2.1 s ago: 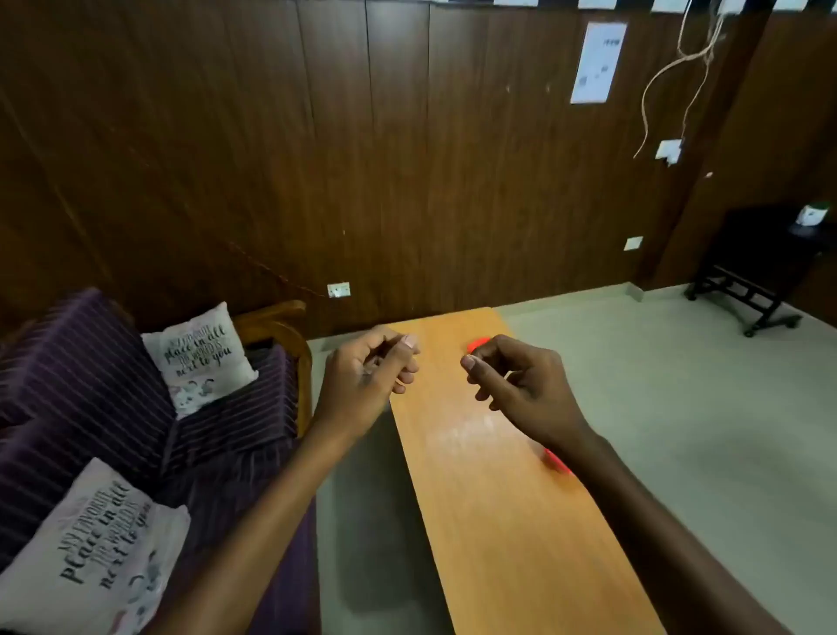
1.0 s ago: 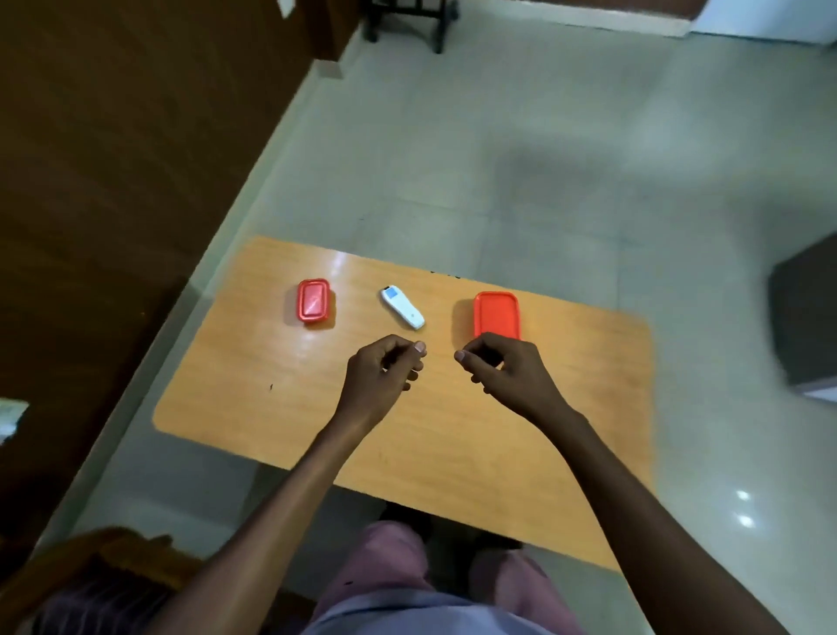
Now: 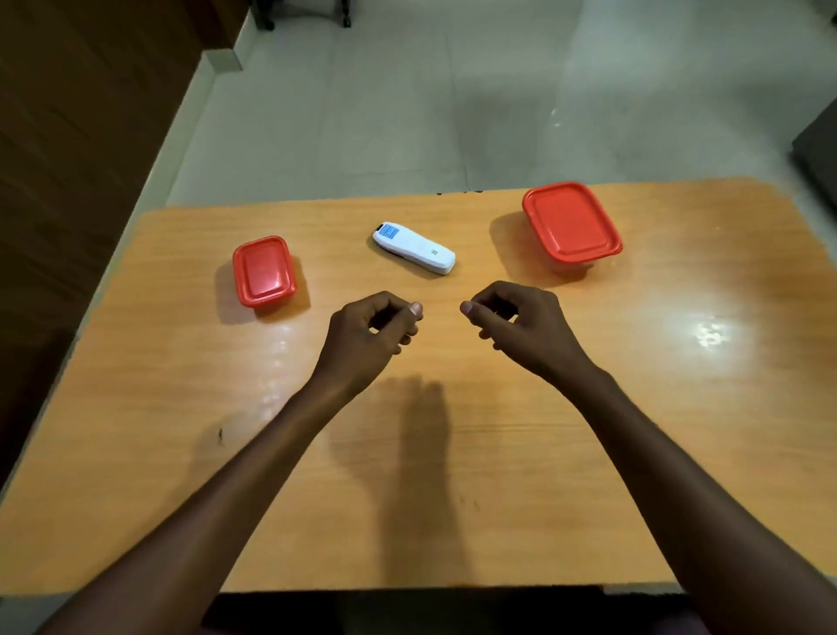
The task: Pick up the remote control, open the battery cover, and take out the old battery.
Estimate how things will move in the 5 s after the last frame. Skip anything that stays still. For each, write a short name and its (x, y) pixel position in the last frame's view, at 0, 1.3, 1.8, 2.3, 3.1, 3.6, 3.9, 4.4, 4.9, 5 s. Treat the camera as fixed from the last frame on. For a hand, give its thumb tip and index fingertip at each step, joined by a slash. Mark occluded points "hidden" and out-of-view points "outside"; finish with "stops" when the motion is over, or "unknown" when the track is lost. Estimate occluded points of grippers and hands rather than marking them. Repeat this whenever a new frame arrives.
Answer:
white remote control: (415, 247) (404, 248) (394, 347) (427, 398) (411, 386) (380, 373) (387, 380) (396, 376) (404, 386) (402, 386)
white battery cover: hidden hidden hidden (410, 526) (399, 526) (403, 517) (467, 434) (465, 517) stops
blue battery: hidden hidden hidden hidden hidden (397, 394) (401, 399) (407, 413) stops
left hand: (414, 306)/(418, 320) (357, 360)/(355, 378) (392, 380)/(396, 381) (422, 404)/(429, 375) (413, 406)/(404, 362) (388, 390)/(369, 355) (391, 395)/(376, 364) (397, 393)/(386, 358) (403, 396)/(399, 368) (402, 394)/(397, 368)
right hand: (463, 303)/(470, 315) (420, 272)/(436, 251) (402, 376)/(421, 368) (427, 418)/(429, 392) (418, 410)/(409, 377) (404, 445)/(415, 388) (484, 393)/(500, 380) (411, 425)/(403, 414) stops

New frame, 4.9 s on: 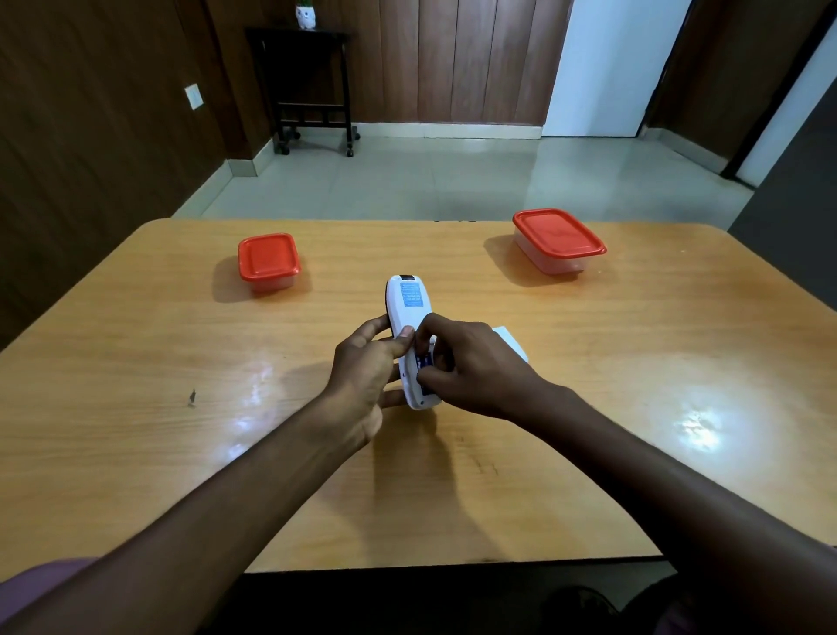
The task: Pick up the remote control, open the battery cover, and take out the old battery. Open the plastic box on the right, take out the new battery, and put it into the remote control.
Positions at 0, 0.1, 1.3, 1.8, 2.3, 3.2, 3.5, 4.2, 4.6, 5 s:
white remote control: (412, 338) (410, 337) (403, 335) (406, 333) (408, 340) (406, 379) stops
blue battery: (422, 361) (421, 359) (464, 359) hidden hidden (479, 371) stops
blue battery: hidden hidden (419, 362) (422, 354) (436, 358) (480, 358) stops
large clear plastic box: (553, 254) (553, 254) (553, 254) (553, 254) (553, 254) (553, 254) (539, 246) (388, 297) (383, 322) (376, 323)
large red lid: (558, 233) (558, 233) (558, 233) (558, 233) (558, 233) (558, 233) (558, 230) (410, 273) (394, 283) (387, 277)
left hand: (414, 332)/(408, 312) (413, 330)/(407, 311) (404, 325)/(394, 309) (413, 328)/(397, 313) (413, 330)/(398, 316) (371, 352)/(370, 334) (361, 365)/(362, 354) (369, 259)/(426, 293) (354, 254)/(424, 296) (364, 265)/(420, 297)
right hand: (428, 367)/(423, 350) (426, 366)/(421, 349) (473, 352)/(474, 357) (428, 370)/(434, 351) (439, 366)/(440, 347) (513, 304)/(509, 296) (548, 276)/(548, 255) (414, 319)/(411, 282) (428, 342)/(420, 293) (428, 327)/(423, 295)

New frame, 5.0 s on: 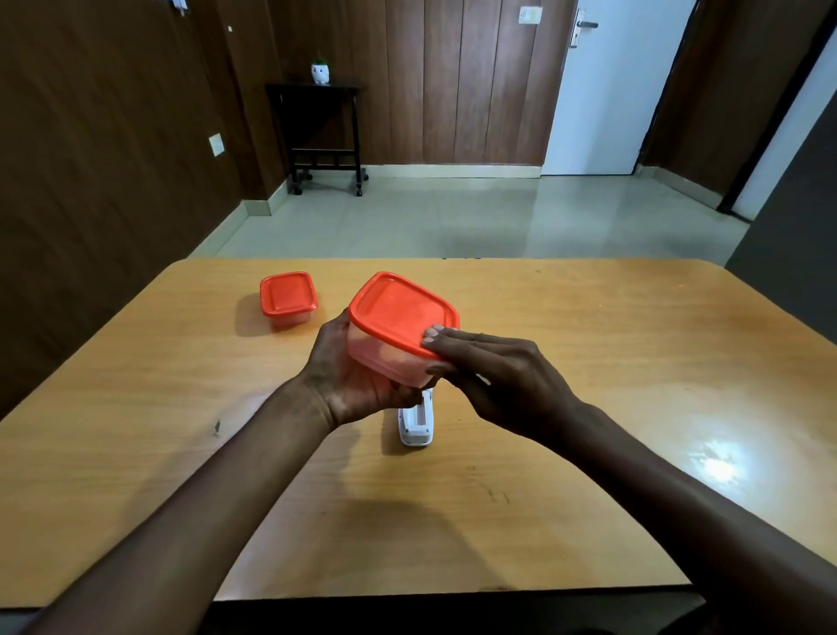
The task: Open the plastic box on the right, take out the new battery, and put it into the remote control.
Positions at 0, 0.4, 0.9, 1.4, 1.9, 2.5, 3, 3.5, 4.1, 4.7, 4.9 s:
blue battery: (489, 402) (489, 402) (489, 402) (489, 402) (489, 402) (482, 391) (477, 381) (533, 467) stops
blue battery: (489, 390) (489, 390) (489, 390) (489, 390) (489, 390) (491, 389) (506, 367) (574, 430) stops
large clear plastic box: (392, 356) (395, 340) (410, 336) (504, 393) (571, 452) (569, 461) (569, 461) (569, 461) (581, 453) stops
large red lid: (403, 314) (466, 277) (473, 328) (479, 333) (479, 333) (479, 333) (479, 333) (479, 333) (479, 333) (464, 327) (463, 324)
left hand: (382, 304)/(432, 332) (370, 304)/(406, 334) (380, 301)/(422, 328) (451, 373)/(462, 367) (504, 443)/(506, 417) (450, 421)/(466, 416) (475, 386)/(484, 381) (516, 435)/(538, 426) (518, 423)/(507, 414) stops
right hand: (441, 360)/(436, 331) (521, 289)/(502, 269) (504, 338)/(507, 336) (534, 360)/(522, 348) (579, 394)/(582, 384) (494, 377)/(497, 380) (495, 358)/(503, 360) (566, 418)/(560, 405) (535, 341)/(528, 338) (507, 355)/(497, 352) (508, 340)/(505, 348)

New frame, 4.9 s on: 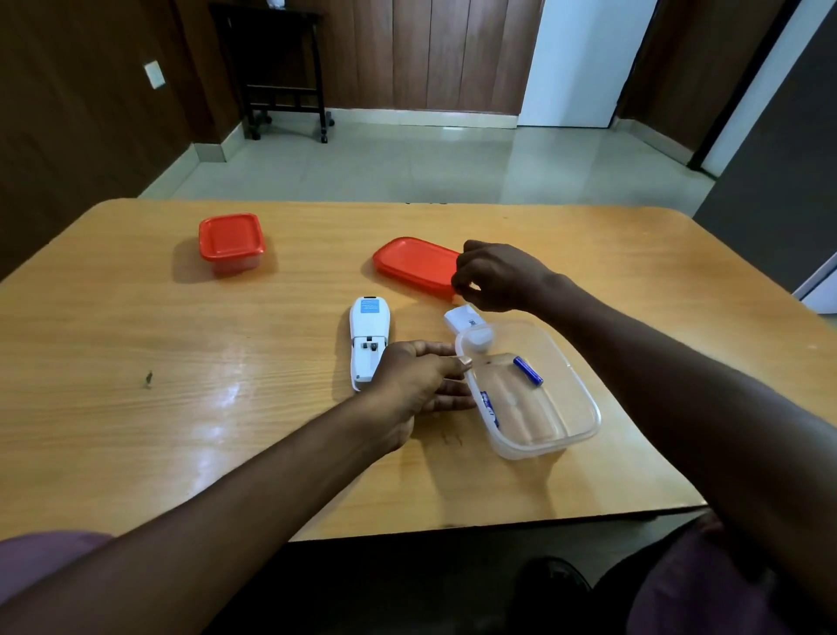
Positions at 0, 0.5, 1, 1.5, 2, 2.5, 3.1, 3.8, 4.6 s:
large clear plastic box: (526, 388) (574, 437) (574, 437) (578, 441) (566, 456) (539, 453) (532, 462) (540, 438) (541, 441)
large red lid: (421, 266) (439, 268) (539, 360) (537, 388) (534, 410) (512, 417) (511, 433) (519, 401) (525, 401)
left hand: (471, 365)/(461, 356) (426, 315)/(433, 316) (481, 376)/(463, 346) (498, 407)/(468, 365) (476, 420)/(470, 372) (455, 405)/(471, 361) (465, 391)/(473, 382) (444, 377)/(430, 357) (453, 389)/(441, 383)
right hand: (470, 285)/(467, 293) (501, 261)/(495, 265) (572, 323)/(568, 328) (563, 352)/(546, 346) (530, 311)/(551, 354) (496, 315)/(533, 347) (488, 318)/(512, 349) (511, 324)/(520, 348) (528, 330)/(562, 365)

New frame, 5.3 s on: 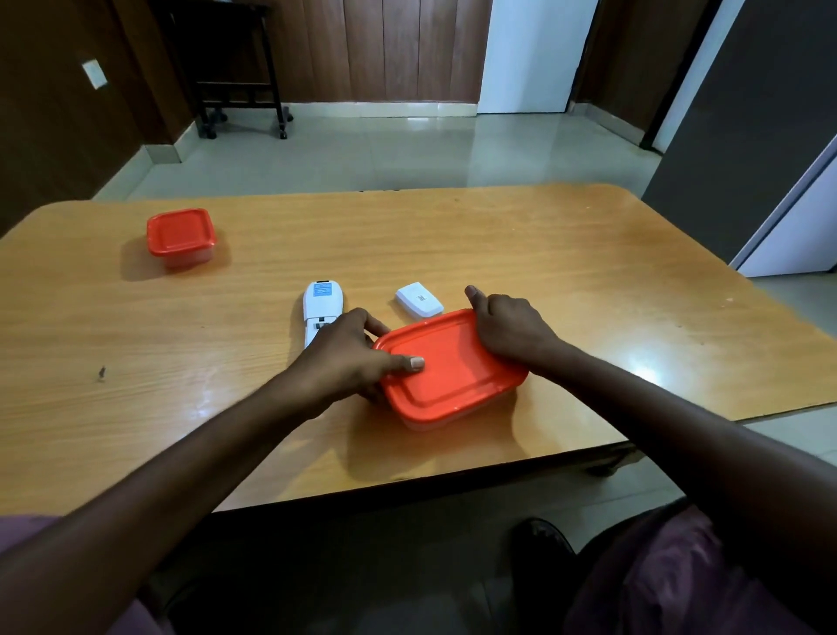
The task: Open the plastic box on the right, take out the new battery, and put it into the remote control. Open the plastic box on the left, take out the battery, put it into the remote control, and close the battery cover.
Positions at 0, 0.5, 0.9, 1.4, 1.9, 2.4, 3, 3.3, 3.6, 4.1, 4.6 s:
large clear plastic box: (449, 389) (437, 390) (436, 392) (527, 303) (578, 211) (602, 190) (614, 194) stops
large red lid: (450, 364) (437, 367) (432, 367) (535, 277) (588, 199) (618, 177) stops
small clear plastic box: (184, 250) (184, 250) (184, 250) (184, 250) (184, 250) (184, 250) (184, 250) (184, 250) (174, 249) (208, 240) (333, 322)
small red lid: (180, 230) (180, 230) (180, 230) (180, 230) (180, 230) (180, 230) (180, 230) (180, 230) (168, 229) (212, 215) (343, 303)
left hand: (426, 367)/(391, 339) (412, 350)/(382, 342) (402, 347)/(389, 345) (471, 315)/(475, 310) (541, 255)/(532, 242) (545, 246)/(539, 237) (392, 231)/(389, 222) (229, 302)/(225, 287) (213, 340)/(200, 329) (200, 267)/(219, 274) (313, 279)/(381, 303)
right hand: (471, 287)/(484, 322) (433, 318)/(467, 310) (417, 338)/(454, 333) (546, 313)/(528, 302) (573, 218)/(579, 219) (611, 196)/(611, 194) (403, 222)/(409, 209) (250, 245)/(253, 225) (209, 247)/(202, 246) (264, 248)/(256, 242) (363, 361)/(358, 334)

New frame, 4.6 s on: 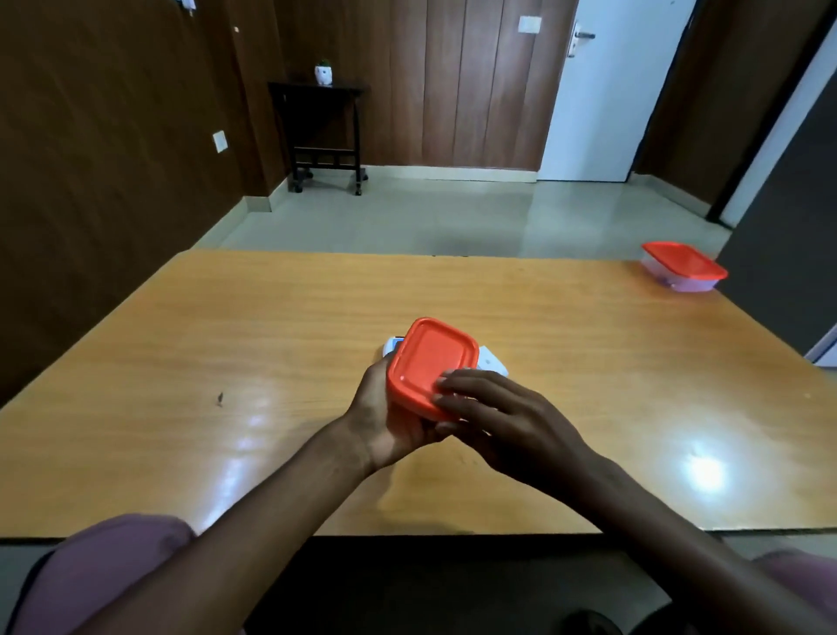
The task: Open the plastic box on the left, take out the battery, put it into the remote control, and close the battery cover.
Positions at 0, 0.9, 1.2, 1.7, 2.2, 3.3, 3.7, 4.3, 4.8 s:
small clear plastic box: (426, 384) (450, 369) (445, 366) (464, 377) (522, 415) (513, 422) stops
small red lid: (433, 367) (499, 330) (538, 313) (525, 337) (535, 348) stops
copper-red battery: hidden (456, 366) (447, 363) (461, 372) (517, 409) (460, 400) (439, 397) (443, 408) (443, 408)
copper-red battery: hidden (463, 354) (451, 351) (464, 360) (515, 394) (520, 392) (522, 391) hidden hidden
left hand: (408, 342)/(462, 369) (436, 343)/(464, 351) (426, 343)/(461, 353) (438, 355)/(478, 361) (491, 428)/(483, 393) (398, 427)/(389, 354) stops
right hand: (446, 419)/(443, 394) (538, 319)/(530, 300) (561, 341)/(553, 312) (520, 352)/(517, 361) (542, 393)/(530, 372) (505, 391)/(509, 388) (439, 402)/(443, 392) (518, 391)/(520, 392) (498, 380)/(499, 375)

